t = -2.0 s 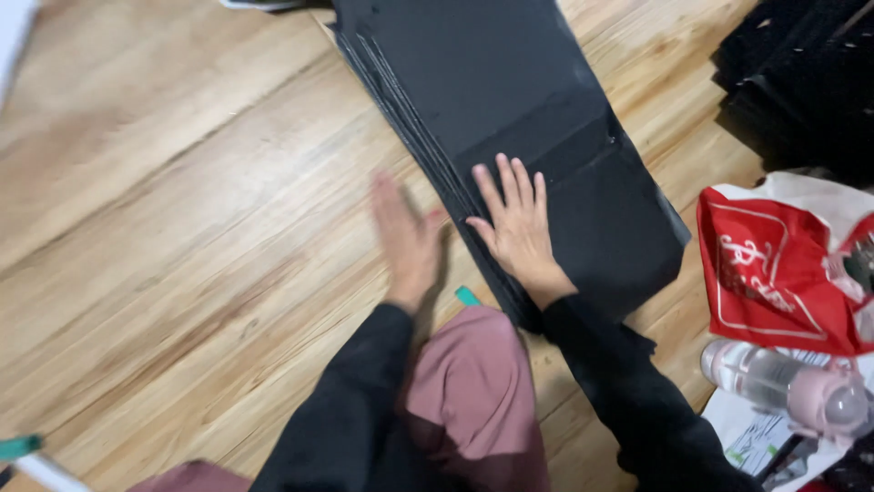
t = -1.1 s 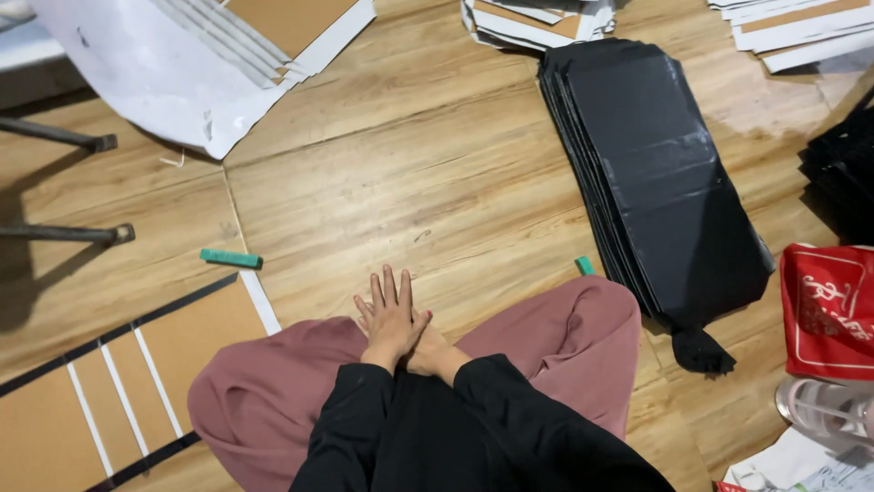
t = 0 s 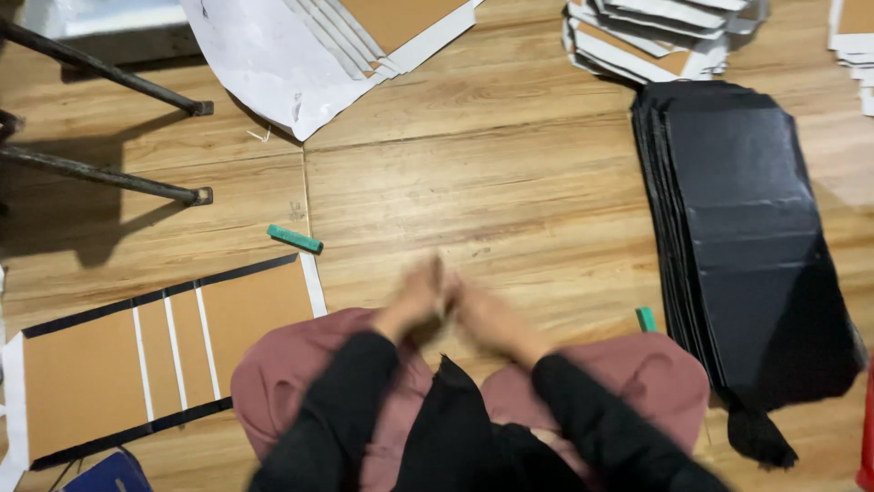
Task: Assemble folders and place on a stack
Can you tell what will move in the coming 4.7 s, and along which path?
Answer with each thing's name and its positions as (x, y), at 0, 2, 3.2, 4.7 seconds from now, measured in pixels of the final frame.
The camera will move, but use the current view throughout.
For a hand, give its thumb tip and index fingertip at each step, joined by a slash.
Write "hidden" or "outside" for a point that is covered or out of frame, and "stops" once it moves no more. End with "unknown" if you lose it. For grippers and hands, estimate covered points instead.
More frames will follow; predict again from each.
black and tan folder cover: (403, 19) (384, 3) (508, 139) (433, 168)
large white sheet: (266, 66) outside outside outside
left hand: (453, 274)/(434, 247) (365, 87)/(335, 72) (333, 151)/(318, 116) (333, 216)/(307, 212)
right hand: (453, 310)/(446, 288) (424, 10)/(445, 13) (583, 210)/(593, 201) (497, 247)/(512, 223)

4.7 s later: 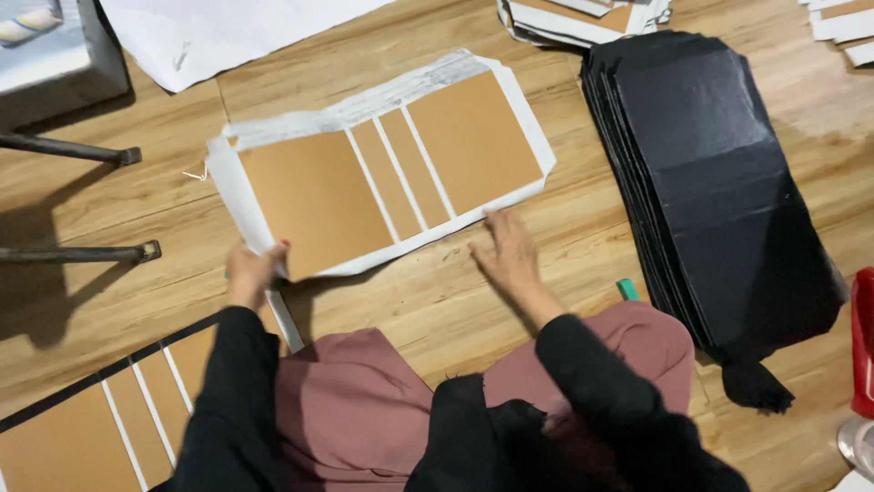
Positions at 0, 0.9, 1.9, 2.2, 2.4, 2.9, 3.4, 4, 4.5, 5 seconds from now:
black and tan folder cover: (389, 171) (433, 267) (452, 230) (451, 231) (438, 224) (448, 207) (450, 210) (427, 220) (430, 223) (442, 236)
green creasing tool: (627, 290) (627, 290) (627, 290) (627, 290) (627, 290) (627, 290) (627, 290) (418, 284) (461, 274) (432, 363)
left hand: (294, 240)/(267, 240) (417, 337)/(417, 329) (331, 243)/(319, 226) (339, 237)/(330, 197) (396, 242)/(382, 179) (458, 279)/(456, 241) (437, 281)/(433, 244) (409, 297)/(400, 234) (402, 291)/(401, 233) (387, 299)/(404, 257)
right hand: (469, 245)/(480, 217) (544, 325)/(545, 281) (557, 170)/(554, 159) (524, 161)/(510, 150) (522, 166)/(508, 151) (454, 226)/(471, 199) (578, 220)/(612, 197) (439, 297)/(440, 291) (474, 288)/(473, 279) (430, 356)/(439, 350)

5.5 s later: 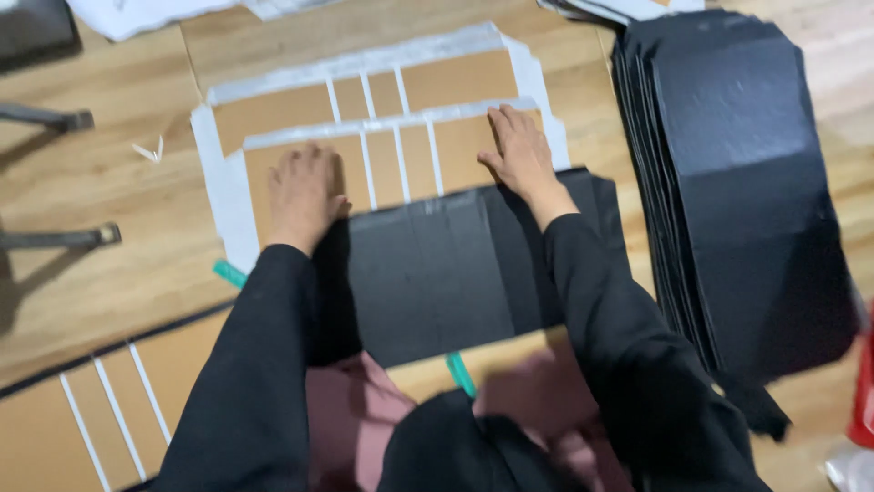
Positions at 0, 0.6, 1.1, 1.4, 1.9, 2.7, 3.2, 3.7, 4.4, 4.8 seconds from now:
black and tan folder cover: (396, 167) (397, 165) (398, 164) (389, 162) (367, 22) (435, 273) (471, 352) (456, 280) (447, 247) (446, 253)
left hand: (342, 201)/(328, 151) (261, 197)/(220, 190) (232, 183)/(219, 176) (222, 163)/(204, 155) outside (451, 354)/(459, 335) (416, 392)/(423, 382) (368, 277)/(372, 260) (426, 259)/(433, 198) (455, 309)/(459, 262)
right hand: (479, 152)/(495, 110) (543, 149)/(567, 143) (566, 139)/(568, 140) (562, 129)/(568, 129) outside (490, 363)/(478, 327) (538, 388)/(521, 376) (555, 237)/(547, 246) (507, 202)/(496, 187) (460, 283)/(482, 236)

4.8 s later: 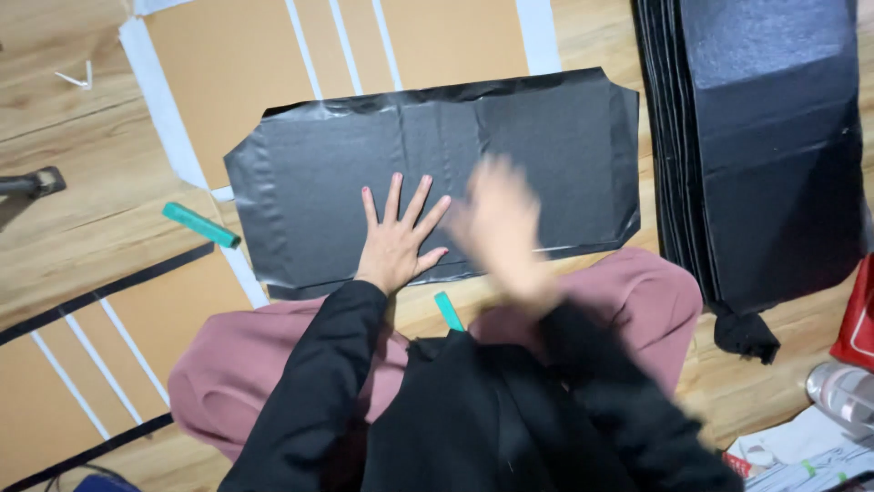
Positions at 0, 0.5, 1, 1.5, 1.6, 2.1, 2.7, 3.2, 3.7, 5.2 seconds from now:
black and tan folder cover: (437, 184) (435, 191) (421, 199) (428, 195) (433, 201) (468, 210) (447, 167) stops
black and tan folder cover: (341, 48) (341, 48) (341, 48) (341, 48) (341, 48) (341, 48) (345, 35) (343, 19) outside (455, 249)
green creasing tool: (449, 312) (360, 258) (606, 210) (330, 280) (344, 312) (441, 326) stops
left hand: (448, 247)/(451, 195) (354, 270)/(346, 193) (349, 265)/(344, 194) (328, 254)/(342, 196) (332, 259)/(343, 197) (421, 304)/(429, 231) (339, 170)/(328, 135) (166, 134)/(171, 131) outside (258, 206)/(268, 218)
right hand: (453, 218)/(477, 164) (364, 267)/(370, 245) (583, 214)/(606, 204) (341, 302)/(336, 286) (352, 315)/(345, 302) (448, 141)/(455, 91) (512, 59)/(536, 49) (543, 37)/(557, 39) outside (590, 183)/(582, 185)

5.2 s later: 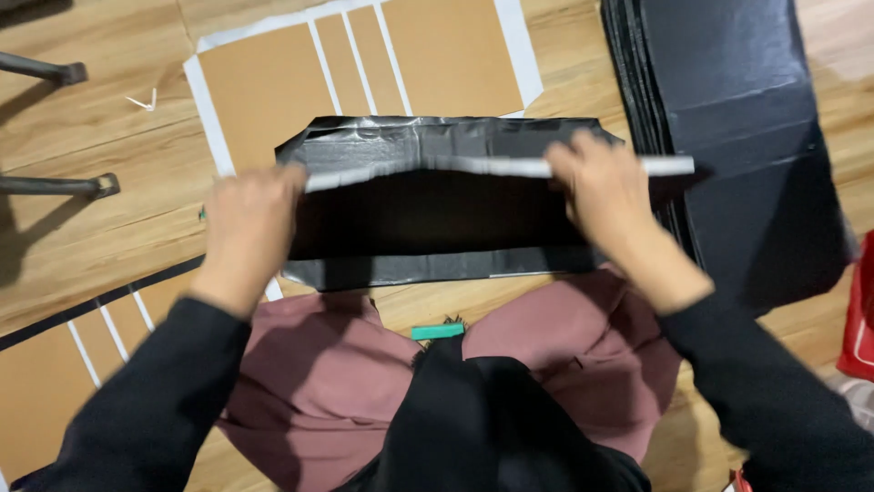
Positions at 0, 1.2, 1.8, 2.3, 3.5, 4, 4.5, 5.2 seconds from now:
black and tan folder cover: (444, 205) (447, 186) (432, 187) (432, 187) (432, 187) (432, 187) hidden hidden
black and tan folder cover: (362, 71) (362, 71) (345, 83) (346, 81) (445, 279) (454, 327) (437, 200) (439, 188)
left hand: (282, 190)/(289, 200) (323, 189)/(326, 141) (230, 165)/(179, 179) (217, 170)/(203, 174) (271, 299)/(245, 273) (354, 356)/(379, 341) (353, 181)/(344, 166) (417, 247)/(420, 154)
right hand: (566, 175)/(559, 176) (501, 166)/(488, 120) (494, 93)/(540, 78) (506, 72)/(523, 62) (501, 318)/(483, 306) (572, 326)/(552, 313) (529, 158)/(527, 140) (483, 221)/(486, 128)

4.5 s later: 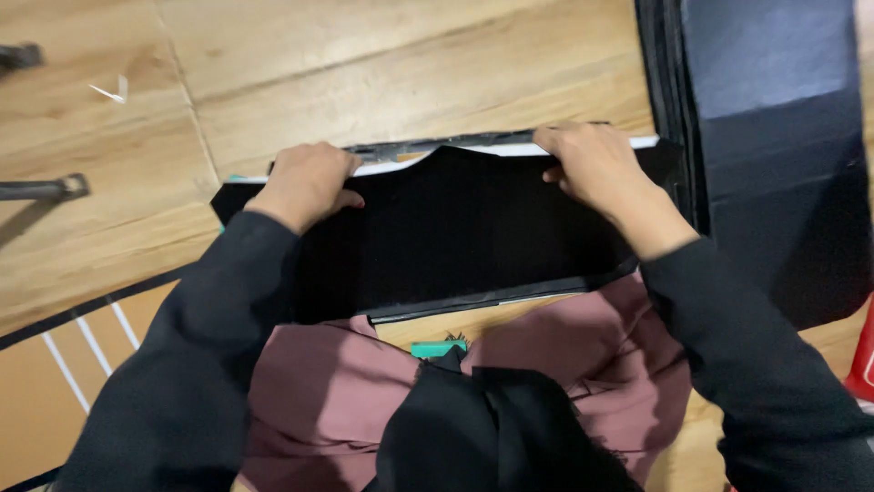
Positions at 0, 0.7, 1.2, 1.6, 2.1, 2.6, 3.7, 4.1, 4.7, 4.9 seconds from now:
black and tan folder cover: (451, 225) (453, 221) (434, 179) (439, 173) (436, 164) (440, 173) (421, 159) (423, 150) (415, 152) (413, 155)
left hand: (358, 198)/(347, 180) (426, 270)/(433, 171) (459, 279)/(467, 232) (419, 282)/(422, 237) (393, 297)/(383, 240) (401, 299)/(382, 243) (364, 264)/(376, 229) (359, 279)/(362, 280) (371, 270)/(366, 272) (378, 271)/(366, 271)
right hand: (553, 178)/(552, 158) (499, 244)/(507, 145) (528, 251)/(483, 199) (528, 247)/(500, 207) (447, 312)/(451, 298) (446, 279)/(411, 280) (415, 237)/(416, 234) (418, 232)/(416, 231) (426, 247)/(442, 250) (426, 248)/(430, 254)

